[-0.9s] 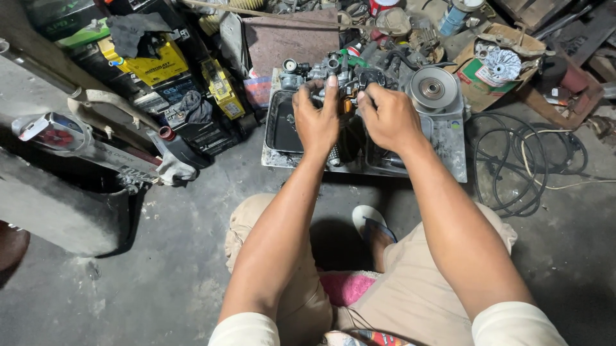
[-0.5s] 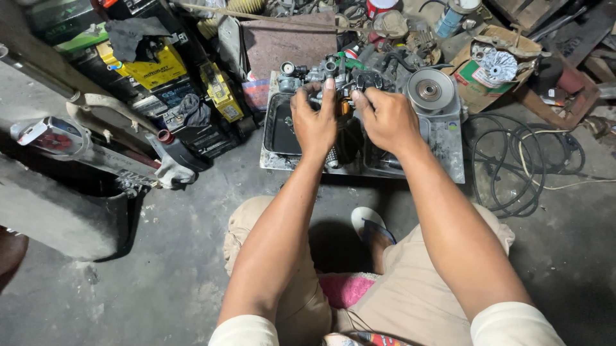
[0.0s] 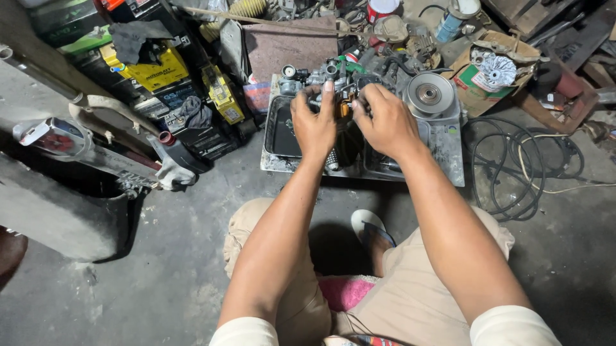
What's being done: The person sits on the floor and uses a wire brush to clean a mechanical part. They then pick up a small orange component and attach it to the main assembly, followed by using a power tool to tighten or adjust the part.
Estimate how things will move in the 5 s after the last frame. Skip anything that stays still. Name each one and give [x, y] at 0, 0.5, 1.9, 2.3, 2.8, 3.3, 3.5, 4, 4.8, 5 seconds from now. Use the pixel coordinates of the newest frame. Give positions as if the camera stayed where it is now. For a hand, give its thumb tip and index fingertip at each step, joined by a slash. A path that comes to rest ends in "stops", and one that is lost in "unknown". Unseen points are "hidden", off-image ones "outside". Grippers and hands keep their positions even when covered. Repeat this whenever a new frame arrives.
right hand: [354, 103]/[363, 107] [355, 107]/[361, 107] [359, 105]/[370, 108] [356, 105]/[366, 108] [359, 105]/[370, 114] [357, 107]/[367, 114] [361, 104]/[371, 119] [359, 103]/[372, 113] [356, 109]/[364, 108] [356, 101]/[374, 120]

